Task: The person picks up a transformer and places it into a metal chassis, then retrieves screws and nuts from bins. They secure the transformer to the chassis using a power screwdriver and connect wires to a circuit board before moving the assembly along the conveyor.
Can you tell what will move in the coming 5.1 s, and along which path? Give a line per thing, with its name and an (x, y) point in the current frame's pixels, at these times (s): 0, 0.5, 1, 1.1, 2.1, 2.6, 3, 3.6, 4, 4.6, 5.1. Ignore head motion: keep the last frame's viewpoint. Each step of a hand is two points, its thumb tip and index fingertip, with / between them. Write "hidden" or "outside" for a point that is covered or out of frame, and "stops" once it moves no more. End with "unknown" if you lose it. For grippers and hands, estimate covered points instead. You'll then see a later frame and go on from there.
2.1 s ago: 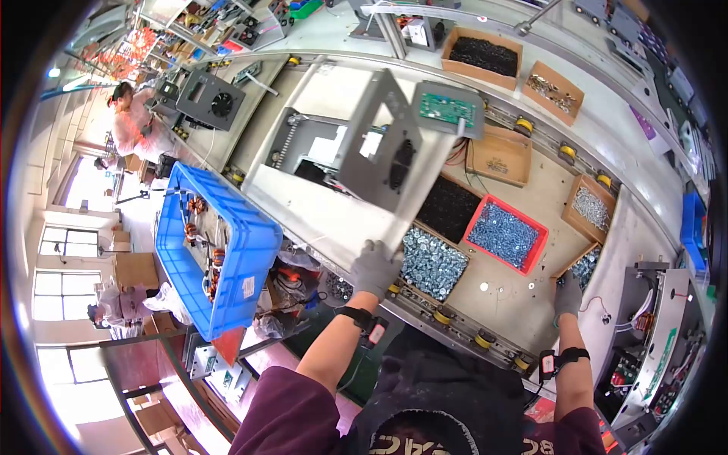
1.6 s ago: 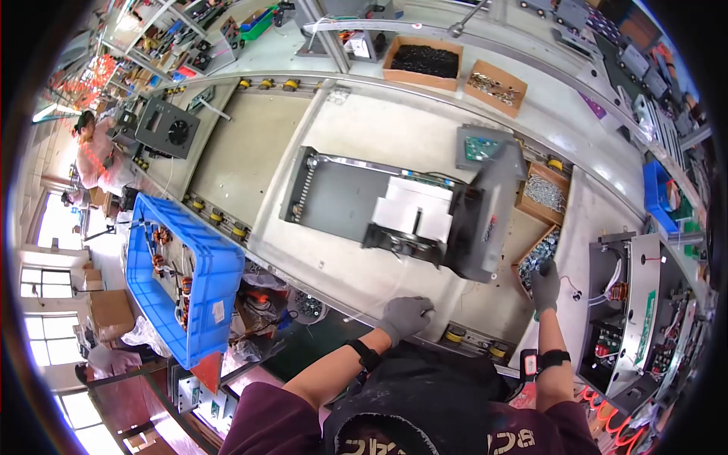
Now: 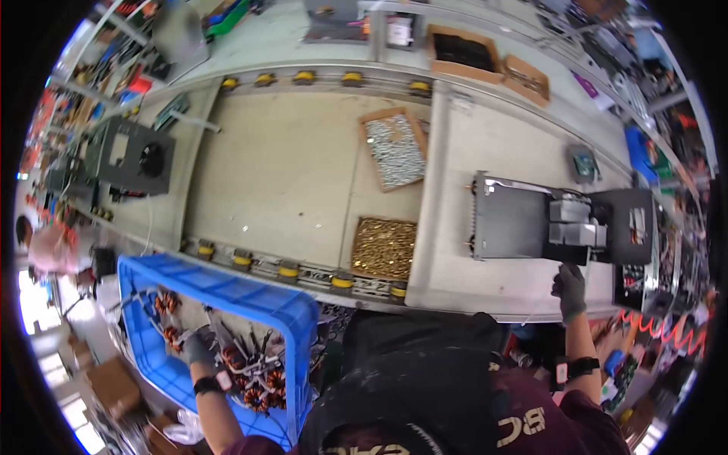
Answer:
copper toroidal transformer with leads: (174, 338) (154, 353) (317, 178) (376, 157) (383, 186) (383, 186) (383, 186) (383, 186) (383, 186) (389, 190) (385, 184)
red and black wire with ring terminal: hidden hidden hidden hidden hidden (406, 85) (517, 152) (486, 147) (484, 129) (489, 156) (539, 166)
short silver bolt: hidden (541, 237) (527, 232) (528, 233) (540, 212) (520, 194) (519, 204) (500, 206) (505, 197) (511, 186) (520, 206)
left hand: (198, 330)/(202, 326) (84, 375)/(92, 369) (75, 197)/(110, 234) (310, 211)/(305, 229) (374, 106)/(369, 105) (432, 118)/(428, 137) (500, 173)/(499, 175) (495, 184)/(485, 184) (485, 174)/(476, 176) (383, 194)/(383, 168) (383, 204)/(391, 160)
right hand: (562, 265)/(561, 266) (538, 237)/(537, 233) (522, 233)/(520, 228) (524, 235)/(523, 229) (538, 212)/(539, 212) (517, 203)/(513, 187) (531, 205)/(510, 198) (518, 191)/(483, 196) (510, 178)/(480, 194) (521, 183)/(503, 181) (559, 199)/(546, 196)

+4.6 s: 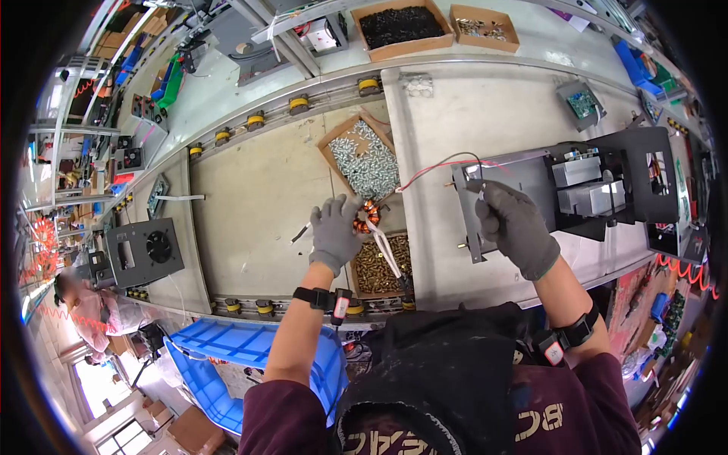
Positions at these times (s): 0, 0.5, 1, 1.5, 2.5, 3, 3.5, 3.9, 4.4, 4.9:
copper toroidal transformer with leads: (365, 216) (353, 217) (310, 250) (333, 271) (339, 318) (384, 360) (401, 338) (376, 312) (380, 321) (379, 317)
red and black wire with ring terminal: (444, 164) (510, 155) (551, 175) (496, 236) (516, 202) (521, 216) (527, 220) (529, 238) (532, 236) (531, 230)
short silver bolt: (480, 193) (491, 221) (503, 254) (514, 291) (564, 259) (573, 270) (582, 247) (580, 239) stops
left hand: (359, 224)/(349, 199) (356, 240)/(349, 194) (328, 281)/(298, 228) (347, 297)/(330, 252) (258, 280)/(342, 300) (301, 342)/(381, 340) (364, 355)/(386, 293) (356, 330)/(372, 269) (361, 339)/(383, 282) (360, 336)/(389, 290)
right hand: (490, 188)/(471, 186) (545, 191)/(529, 190) (553, 234)/(545, 203) (519, 297)/(518, 282) (567, 275)/(550, 244) (583, 281)/(558, 261) (598, 251)/(564, 238) (597, 230)/(566, 224) (586, 226)/(567, 238) (584, 227)/(562, 231)

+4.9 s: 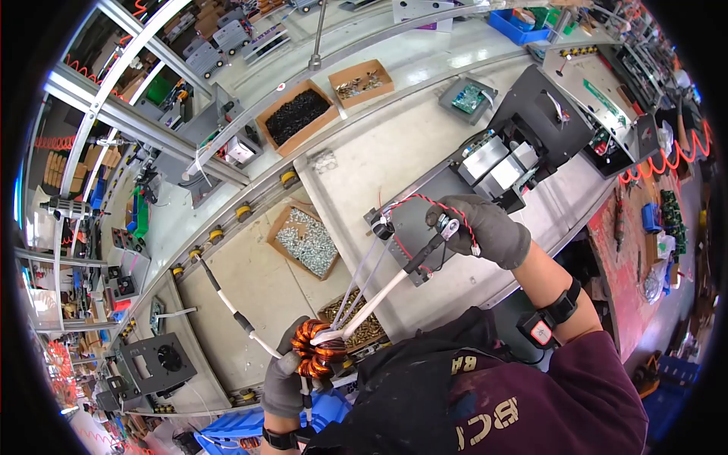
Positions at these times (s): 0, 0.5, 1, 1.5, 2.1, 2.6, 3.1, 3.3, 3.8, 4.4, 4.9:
copper toroidal transformer with leads: (318, 348) (297, 330) (287, 234) (372, 283) (415, 240) (418, 251) (403, 264) (399, 264) (396, 274) (394, 278) (382, 278)
red and black wire with ring terminal: (397, 239) (383, 223) (397, 155) (416, 198) (426, 193) (433, 202) (430, 202) (426, 204) (423, 207) (423, 206) (438, 211)
left hand: (295, 358)/(321, 327) (277, 338)/(286, 303) (283, 253)/(268, 216) (369, 295)/(361, 263) (405, 246)/(411, 211) (406, 262)/(415, 227) (392, 275)/(396, 240) (391, 276)/(394, 242) (385, 289)/(387, 254) (381, 293)/(385, 258) (378, 292)/(378, 258)
right hand: (447, 210)/(432, 225) (426, 232)/(419, 215) (415, 213)/(415, 201) (460, 289)/(457, 276) (476, 277)/(465, 268) (470, 297)/(468, 296) (454, 294)/(453, 292) (447, 297)/(452, 297) (452, 304)/(449, 300) (458, 305)/(453, 296) (471, 275)/(468, 271)

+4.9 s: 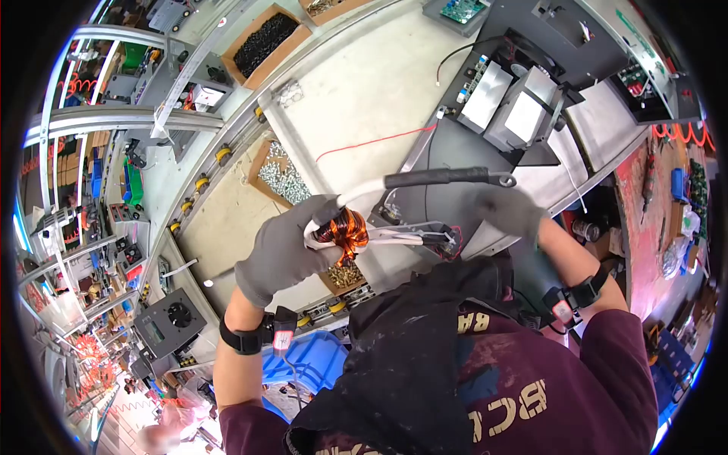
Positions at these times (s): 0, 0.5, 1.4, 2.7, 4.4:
dark gray metal chassis: (497, 125) (497, 125) (497, 125) (509, 112) (449, 103)
copper toroidal transformer with leads: (344, 232) (402, 192) (493, 190) (475, 174) (533, 108)
red pneumatic screwdriver: (648, 183) (648, 183) (648, 183) hidden (669, 177)
left hand: (339, 249)/(337, 206) (386, 195)/(417, 167) (493, 176)/(497, 167) (467, 172)/(467, 143) (384, 269)/(388, 257)
right hand: (469, 220)/(466, 212) (440, 253)/(442, 235) (528, 243)/(523, 242) (566, 96)/(563, 81) (652, 208)/(654, 197)

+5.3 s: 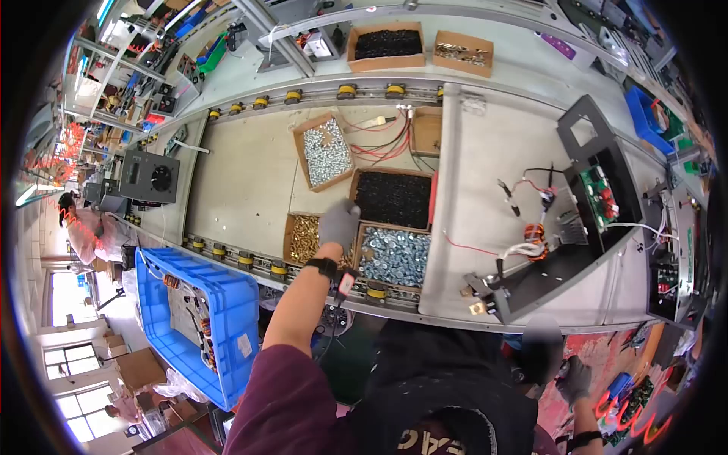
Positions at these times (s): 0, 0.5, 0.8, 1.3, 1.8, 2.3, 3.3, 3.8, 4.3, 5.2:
copper toroidal transformer with leads: (535, 241) (535, 241) (535, 241) (535, 241) (535, 241) (535, 241) (535, 241) (582, 225) (566, 226) (564, 235)
red pneumatic screwdriver: (548, 358) (498, 348) (473, 363) (449, 369) (459, 353) (543, 375) (576, 329) (571, 315) stops
cardboard box of silver screws: (324, 150) (319, 177) stops
small silver screw: hidden hidden hidden hidden (368, 216) (529, 325) (552, 286) hidden hidden hidden
left hand: (357, 208)/(351, 207) (339, 188)/(337, 185) (333, 190)/(331, 185) (327, 190)/(327, 180) (362, 203)/(374, 201) (537, 314)/(530, 316) (499, 229)/(502, 203) (525, 231)/(542, 223) (530, 241)/(544, 237) (539, 245)/(549, 234)
right hand: (560, 377)/(569, 365) (483, 402)/(498, 389) (465, 396)/(481, 378) (443, 391)/(459, 369) (450, 374)/(474, 348) (501, 385)/(532, 365) (546, 341)/(557, 328) (541, 350)/(560, 317) (545, 342)/(562, 313) (548, 344)/(565, 313)

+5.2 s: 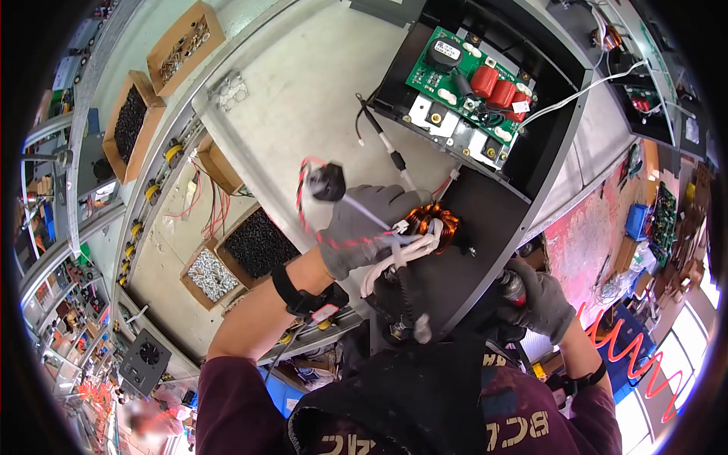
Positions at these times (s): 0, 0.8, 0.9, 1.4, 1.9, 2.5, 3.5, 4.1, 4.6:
copper toroidal transformer with leads: (432, 227) (441, 224) (441, 225) (433, 226) (433, 226) (433, 226) (423, 245) (426, 244) (437, 234)
red pneumatic screwdriver: (513, 288) (516, 274) (517, 269) (524, 335) (469, 382) (520, 370) (503, 255) (496, 247) (510, 270)
small silver screw: hidden hidden hidden hidden (429, 376) (504, 349) (473, 230) (459, 226) (467, 238)
left hand: (414, 229)/(422, 196) (412, 219)/(421, 197) (410, 218)/(419, 198) (330, 302)/(343, 285) (426, 381)/(429, 354) (511, 354)/(506, 324) (436, 242)/(464, 215) (441, 245)/(464, 217) (443, 253)/(464, 220)
right hand: (503, 312)/(512, 263) (513, 285)/(518, 246) (514, 285)/(521, 241) (505, 374)/(530, 306) (453, 409)/(478, 362) (516, 399)/(514, 352) (506, 285)/(507, 246) (504, 255)/(503, 236) (507, 285)/(520, 247)

